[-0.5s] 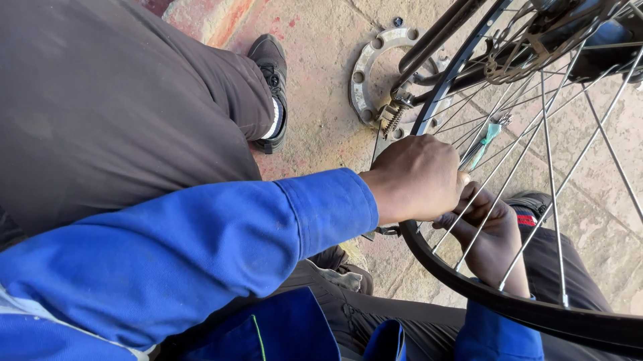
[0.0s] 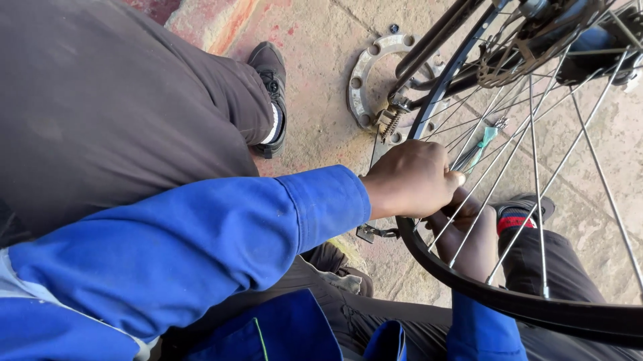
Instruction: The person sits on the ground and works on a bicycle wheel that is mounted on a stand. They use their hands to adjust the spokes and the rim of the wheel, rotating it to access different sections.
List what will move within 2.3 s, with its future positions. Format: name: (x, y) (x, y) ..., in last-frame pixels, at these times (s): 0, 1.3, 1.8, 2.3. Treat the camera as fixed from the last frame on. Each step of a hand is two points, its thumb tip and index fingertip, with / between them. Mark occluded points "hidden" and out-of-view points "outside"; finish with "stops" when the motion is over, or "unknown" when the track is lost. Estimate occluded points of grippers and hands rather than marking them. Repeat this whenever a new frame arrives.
left hand: (449, 177)/(432, 193) (464, 185)/(431, 190) (445, 176)/(436, 175) (447, 174)/(438, 179)
right hand: (421, 203)/(427, 202) (427, 207)/(427, 215) (434, 206)/(445, 200) (416, 206)/(428, 201)

